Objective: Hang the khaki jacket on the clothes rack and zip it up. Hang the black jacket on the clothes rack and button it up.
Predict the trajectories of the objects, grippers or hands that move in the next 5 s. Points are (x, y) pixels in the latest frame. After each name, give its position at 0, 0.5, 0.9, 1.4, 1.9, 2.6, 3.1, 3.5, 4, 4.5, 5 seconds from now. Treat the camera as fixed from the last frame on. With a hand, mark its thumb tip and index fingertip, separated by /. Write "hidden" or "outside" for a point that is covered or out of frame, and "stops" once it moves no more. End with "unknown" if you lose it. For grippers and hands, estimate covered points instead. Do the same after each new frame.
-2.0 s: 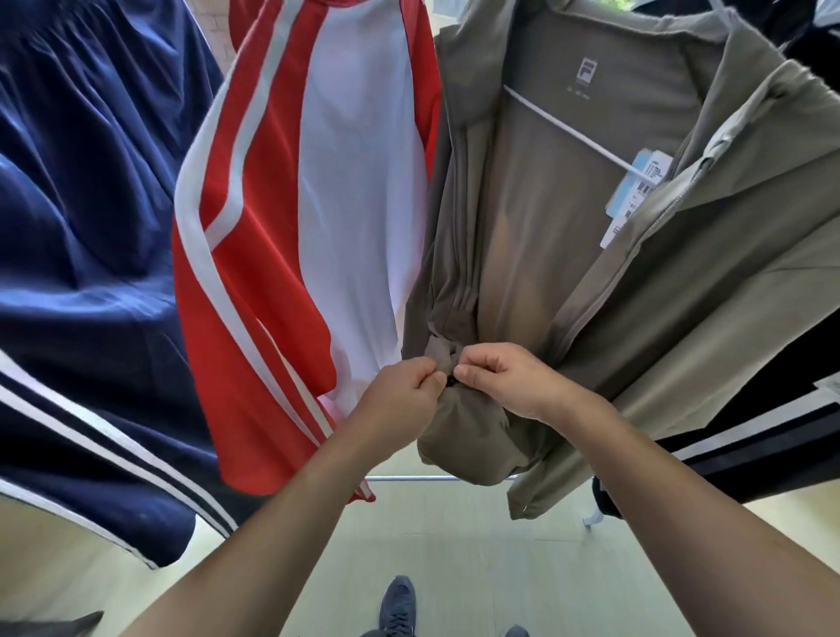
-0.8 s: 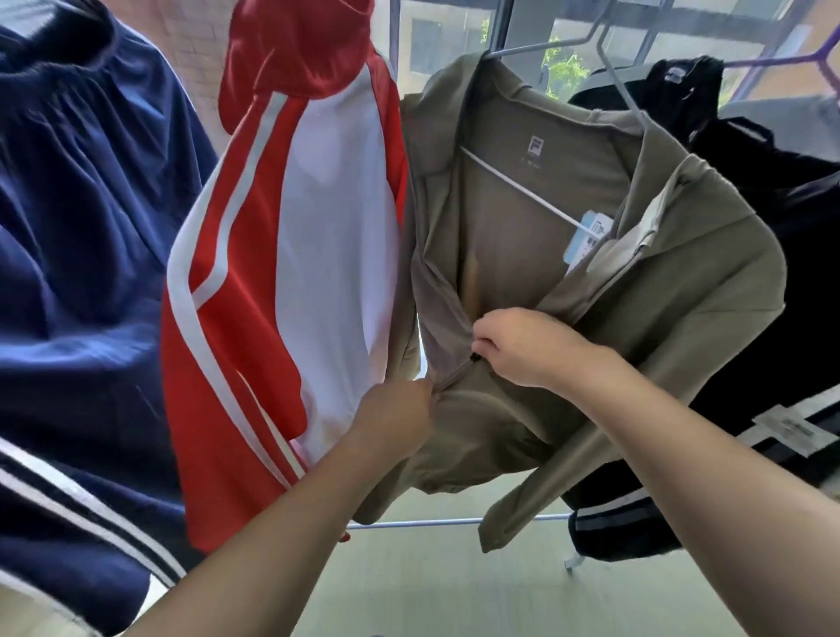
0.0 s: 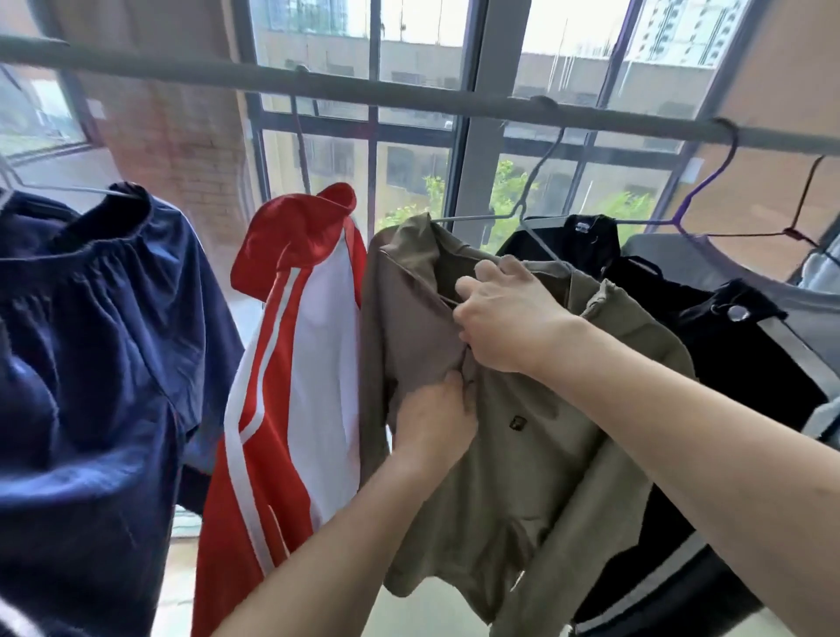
khaki hooded jacket: (492, 414) (493, 417) (500, 417) (523, 411) (519, 402) (498, 397) (489, 397) (480, 396) (510, 409) (326, 456) (326, 456)
black jacket with striped sleeves: (735, 381) (735, 381) (735, 381) (735, 381) (735, 381) (735, 381) (735, 381) (735, 381) (735, 381) (735, 381) (728, 424)
left hand: (468, 382)/(456, 384) (438, 407)/(442, 419) (436, 298)/(433, 287) (449, 218)/(451, 226) (464, 202)/(477, 196) (528, 193)/(517, 217) (508, 183)/(500, 210) (505, 189)/(495, 216) (508, 188)/(502, 201) (671, 172)/(646, 168) (578, 294)/(590, 297)
right hand: (462, 324)/(460, 322) (477, 254)/(486, 255) (563, 211)/(566, 222) (567, 266)/(567, 294) (542, 255)/(561, 271) (506, 275)/(518, 309) (494, 270)/(501, 299) (480, 267)/(491, 300) (549, 255)/(555, 285) (781, 242)/(762, 238) (723, 292)/(702, 277)

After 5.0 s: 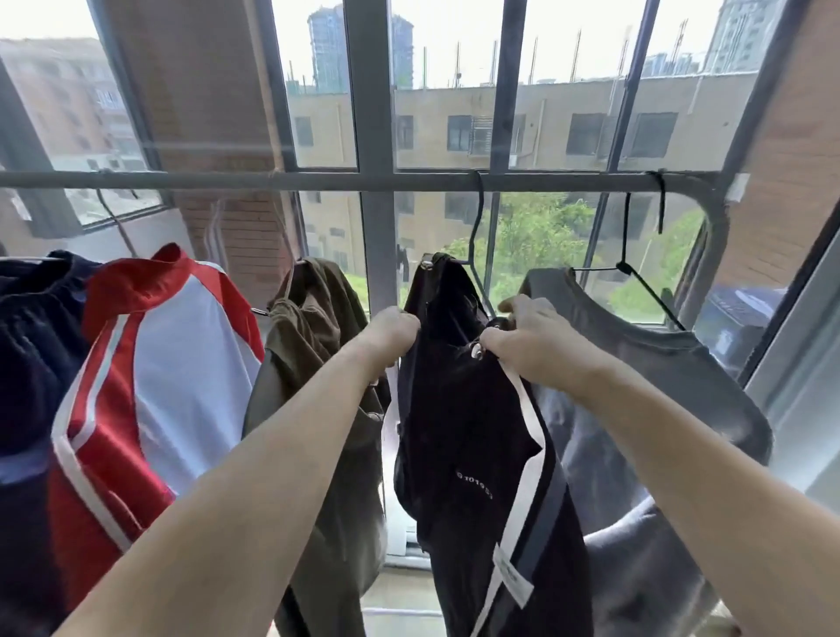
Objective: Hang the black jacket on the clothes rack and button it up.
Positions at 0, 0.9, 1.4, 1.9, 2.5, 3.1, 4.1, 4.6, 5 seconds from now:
black jacket with striped sleeves: (486, 466) (500, 416) (511, 426) (519, 433) (512, 439) (512, 455) (518, 454) (513, 448) (509, 448)
left hand: (408, 333)/(419, 335) (428, 523)/(435, 524) unknown
right hand: (483, 332)/(495, 316) (431, 465)/(435, 453) unknown

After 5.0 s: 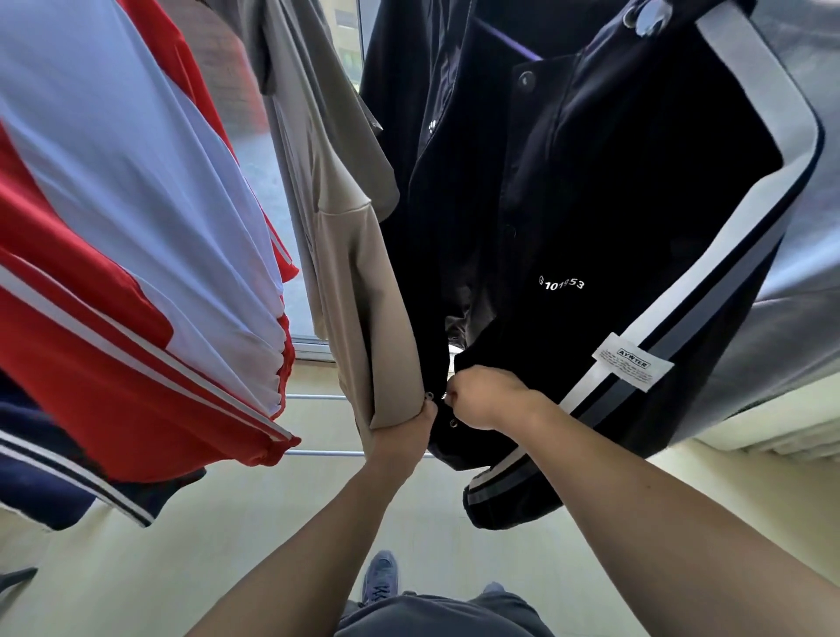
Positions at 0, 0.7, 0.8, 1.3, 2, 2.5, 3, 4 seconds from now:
black jacket with striped sleeves: (558, 236) (554, 234) (552, 235) (555, 233) (542, 223) (544, 227) (532, 223) (536, 223)
right hand: (454, 395)/(454, 407) (454, 391)/(457, 405) (452, 384)/(457, 397) (448, 363)/(455, 380) (447, 373)/(447, 383) (441, 372)/(437, 382) (422, 347)/(428, 363) (415, 330)/(426, 346)

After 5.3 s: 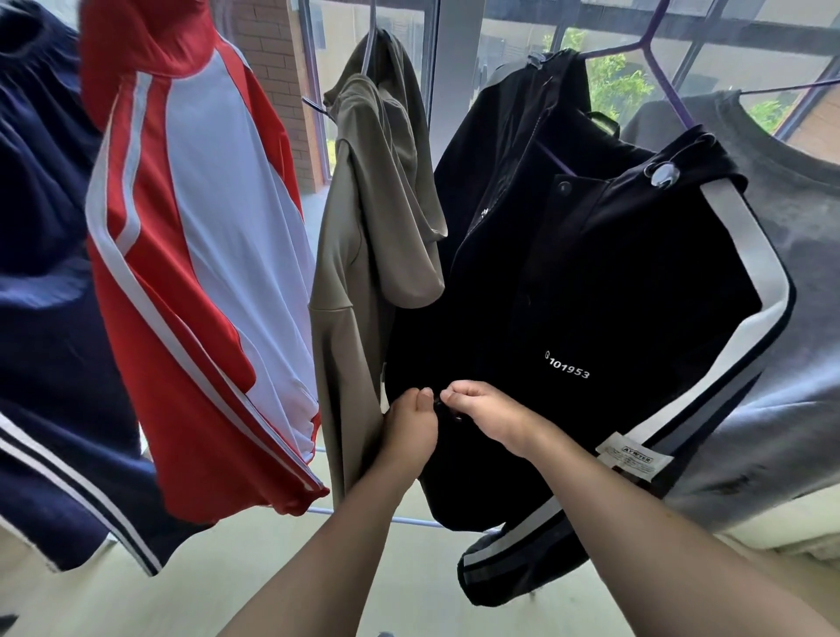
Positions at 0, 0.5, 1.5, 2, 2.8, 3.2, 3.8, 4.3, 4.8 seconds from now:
black jacket with striped sleeves: (564, 309) (585, 308) (603, 316) (587, 327) (577, 324) (576, 323) (584, 324) (590, 327) (596, 325)
left hand: (422, 388)/(424, 414) (420, 396)/(424, 417) (422, 416)/(444, 394) (478, 455)/(499, 463) (518, 452)/(522, 476) (500, 462)/(526, 455) (540, 493)/(526, 501) (558, 464)/(547, 488) (558, 466)/(545, 479)
right hand: (440, 393)/(449, 413) (427, 403)/(442, 420) (473, 408)/(494, 413) (515, 456)/(526, 474) (556, 504)/(520, 493) (558, 491)/(554, 489) (565, 493)/(552, 489) (553, 493)/(551, 519) (578, 501)/(582, 537)

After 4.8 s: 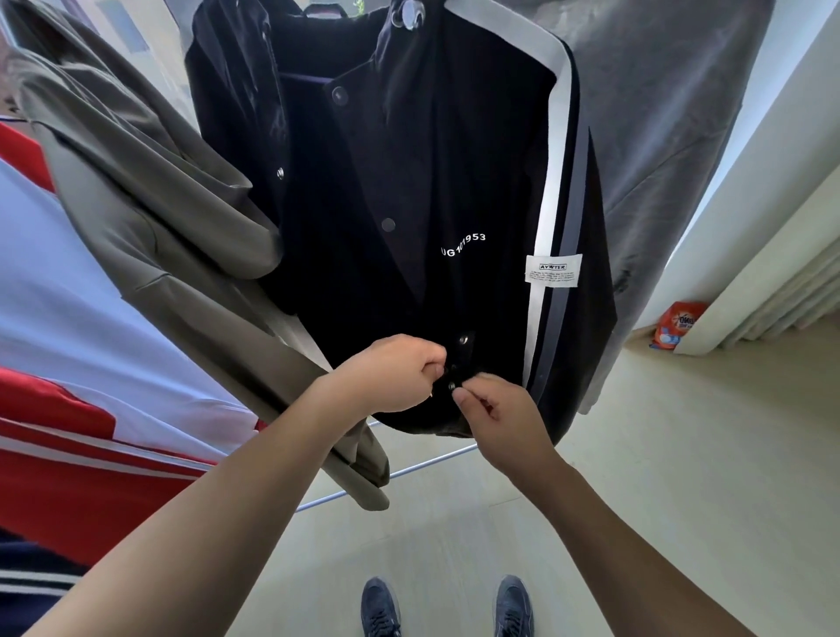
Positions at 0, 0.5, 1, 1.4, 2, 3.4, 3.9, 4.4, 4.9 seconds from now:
left hand: (437, 365)/(426, 382) (449, 367)/(443, 389) (453, 366)/(448, 384) (454, 358)/(450, 378) (447, 367)/(437, 383) (453, 349)/(447, 369) (448, 362)/(463, 352) (447, 362)/(451, 370) (450, 366)/(452, 379)
right hand: (460, 387)/(469, 416) (465, 361)/(469, 386) (468, 372)/(472, 392) (463, 373)/(475, 390) (467, 379)/(489, 404) (465, 366)/(481, 389) (468, 367)/(457, 391) (457, 368)/(459, 377) (455, 382)/(463, 386)

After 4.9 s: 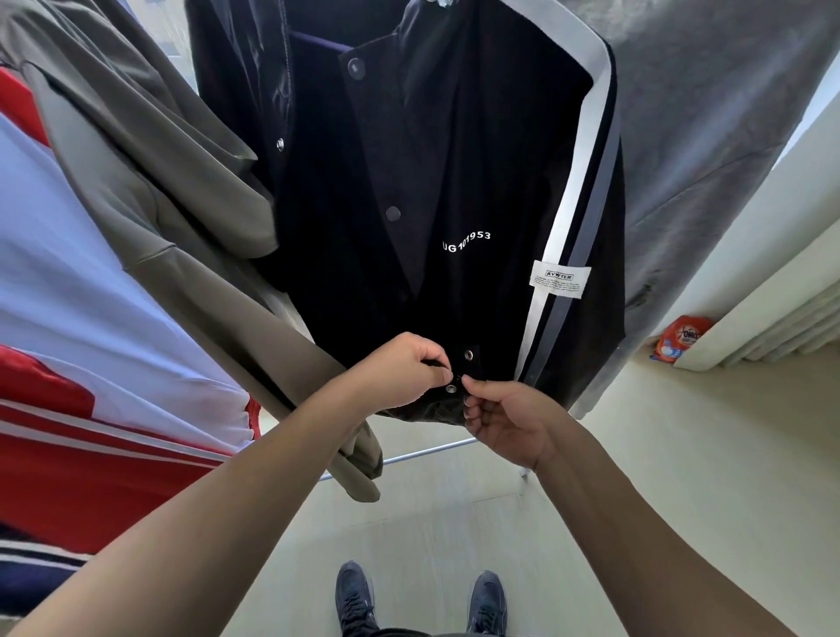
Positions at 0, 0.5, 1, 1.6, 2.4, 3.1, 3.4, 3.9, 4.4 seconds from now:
left hand: (451, 370)/(452, 384) (446, 358)/(448, 369) (389, 320)/(394, 324) (448, 356)/(447, 360) (416, 366)/(420, 377) (416, 353)/(419, 367) (411, 356)/(416, 371) (424, 364)/(425, 379) (416, 362)/(416, 350)
right hand: (455, 387)/(463, 393) (446, 355)/(446, 376) (492, 371)/(485, 388) (454, 372)/(463, 384) (447, 376)/(457, 383) (443, 381)/(451, 385) (442, 380)/(450, 385) (436, 380)/(442, 386) (442, 365)/(449, 373)

